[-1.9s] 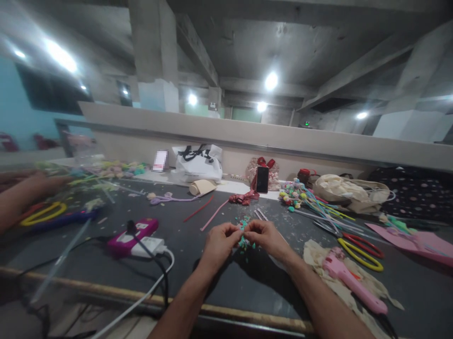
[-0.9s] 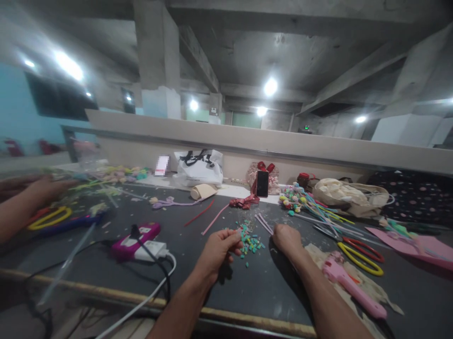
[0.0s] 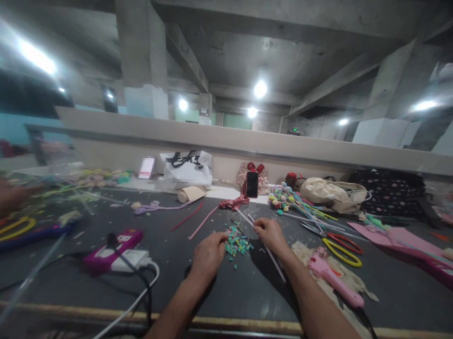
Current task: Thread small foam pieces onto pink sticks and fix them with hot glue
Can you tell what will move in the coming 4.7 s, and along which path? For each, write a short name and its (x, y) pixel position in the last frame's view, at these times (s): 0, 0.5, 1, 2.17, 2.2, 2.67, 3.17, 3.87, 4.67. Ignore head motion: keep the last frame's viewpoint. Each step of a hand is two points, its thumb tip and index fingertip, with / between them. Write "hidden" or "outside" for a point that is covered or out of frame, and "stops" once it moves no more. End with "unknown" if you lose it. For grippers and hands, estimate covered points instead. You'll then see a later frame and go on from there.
pale pink stick: (253, 226) (252, 226) (259, 242) (259, 245) (259, 245) (259, 227) (263, 223) (232, 269) (194, 287)
pale pink stick: (268, 251) (268, 251) (268, 251) (268, 251) (268, 251) (259, 222) (264, 220) (235, 268) (202, 286)
left hand: (224, 243)/(229, 243) (222, 236)/(225, 238) (228, 238)/(219, 255) (221, 240)/(221, 247) (221, 240)/(221, 247) (221, 240)/(222, 246) (221, 243)/(222, 249) (219, 236)/(221, 240) (208, 233)/(213, 239)
right hand: (257, 228)/(254, 228) (255, 231)/(252, 230) (257, 227)/(255, 228) (259, 234)/(262, 235) (259, 235)/(261, 235) (263, 231)/(265, 228) (266, 231)/(269, 227) (225, 257)/(222, 259) (243, 238)/(243, 235)

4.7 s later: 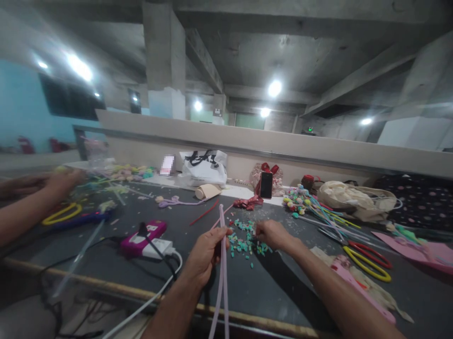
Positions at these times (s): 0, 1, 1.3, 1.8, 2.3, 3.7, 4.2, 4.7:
pale pink stick: (222, 278) (221, 280) (218, 283) (235, 291) (202, 285) (226, 285) (221, 291) (224, 294)
pale pink stick: (226, 278) (227, 274) (219, 280) (247, 285) (287, 243) (295, 259) (298, 263) (298, 263)
left hand: (228, 229)/(232, 235) (230, 236)/(234, 244) (228, 235)/(234, 243) (247, 251)/(248, 260) (232, 239)/(234, 238) (246, 245)/(247, 247) (242, 243)/(244, 247) (247, 250)/(247, 242)
right hand: (259, 237)/(258, 234) (231, 222)/(229, 218) (245, 226)/(244, 223) (246, 234)/(245, 242) (279, 194)/(276, 199) (259, 223)/(258, 225) (262, 229)/(261, 226) (264, 238)/(260, 238)

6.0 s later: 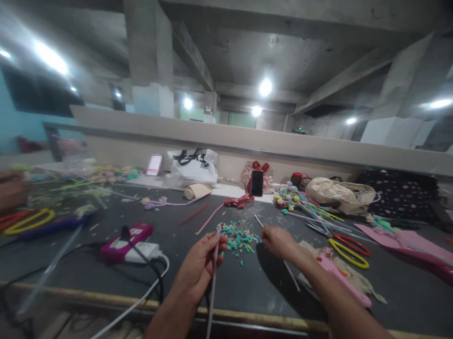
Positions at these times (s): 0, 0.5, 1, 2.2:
pale pink stick: (214, 283) (216, 283) (231, 282) hidden
pink hot glue gun: (339, 276) (339, 277) (338, 278) (354, 264)
beige cloth: (331, 280) (331, 280) (331, 280) (345, 289)
left hand: (223, 239)/(222, 239) (223, 241)/(221, 247) (238, 245)/(234, 255) (333, 290)/(344, 298)
right hand: (266, 242)/(260, 242) (287, 246)/(282, 244) (336, 270)/(336, 262) (353, 265)/(349, 269)

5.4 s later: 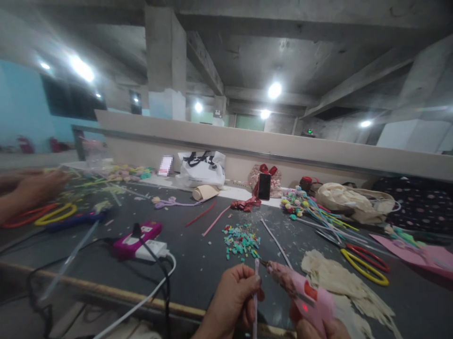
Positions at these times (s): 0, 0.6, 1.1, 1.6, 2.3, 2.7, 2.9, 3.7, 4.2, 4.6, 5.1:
pale pink stick: (256, 309) (239, 300) (224, 297) (212, 293) (213, 292) (214, 291) (212, 290) (226, 293) (227, 292) (226, 290) (224, 289)
pink hot glue gun: hidden (344, 277) (344, 284) (345, 291) stops
left hand: (263, 276)/(258, 287) (244, 257)/(244, 275) (234, 247)/(232, 266) (221, 246)/(221, 262) (222, 245)/(220, 261) (222, 246)/(221, 261) (221, 245)/(220, 260) (234, 249)/(233, 266) (235, 248)/(235, 266) (233, 247)/(232, 265) (232, 246)/(231, 263)

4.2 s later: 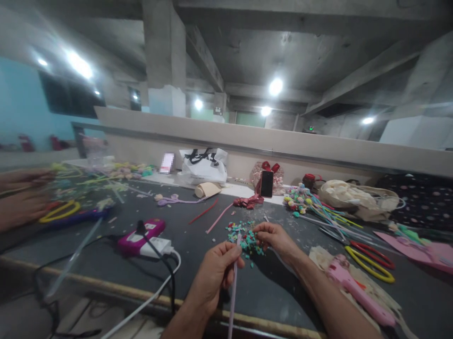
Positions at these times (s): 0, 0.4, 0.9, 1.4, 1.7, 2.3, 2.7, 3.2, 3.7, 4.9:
small teal foam piece: hidden hidden hidden hidden hidden hidden (255, 235) (241, 245) (243, 245) (254, 241)
left hand: (240, 245)/(241, 263) (238, 244)/(237, 262) (238, 243)/(237, 260) (240, 245)/(239, 263) (238, 244)/(238, 262) (237, 244)/(236, 261) (240, 246)/(239, 262) (241, 247)/(241, 261) (244, 249)/(243, 270) (246, 257)/(240, 274)
right hand: (257, 236)/(253, 233) (259, 234)/(256, 232) (260, 234)/(259, 231) (261, 233)/(259, 230) (260, 233)/(262, 238) (256, 240)/(253, 240) (256, 239)/(256, 241) (243, 255)/(244, 256) (245, 257)/(245, 260) (256, 243)/(256, 247)

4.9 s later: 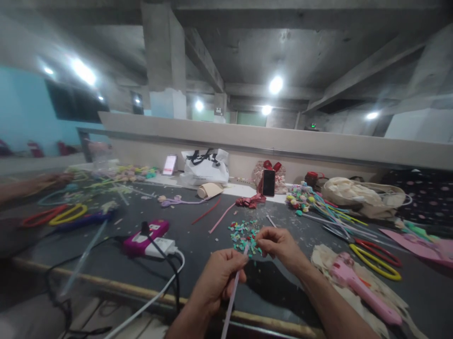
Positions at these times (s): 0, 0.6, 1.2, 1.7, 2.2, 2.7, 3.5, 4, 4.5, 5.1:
pale pink stick: (232, 296) (232, 306) (233, 304) (230, 304) (225, 300) (226, 300) (228, 298) (229, 297) (237, 290) (256, 294)
small teal foam piece: (256, 240) (255, 255) (254, 257) (253, 255) (254, 257) (255, 257) (256, 258) (255, 256) hidden hidden
left hand: (248, 256)/(242, 273) (254, 270)/(247, 281) (254, 266)/(246, 280) (251, 264)/(246, 278) (251, 267)/(248, 276) (252, 266)/(249, 277) (253, 268)/(250, 278) (252, 264)/(250, 276) (242, 245)/(242, 253) (242, 246)/(247, 250)
right hand: (257, 242)/(257, 246) (260, 252)/(261, 257) (258, 255)/(258, 258) (259, 253)/(254, 254) (259, 273)/(248, 255) (257, 270)/(249, 257) (255, 268)/(250, 262) (258, 269)/(248, 250) (239, 256)/(239, 265) (248, 275)/(252, 283)

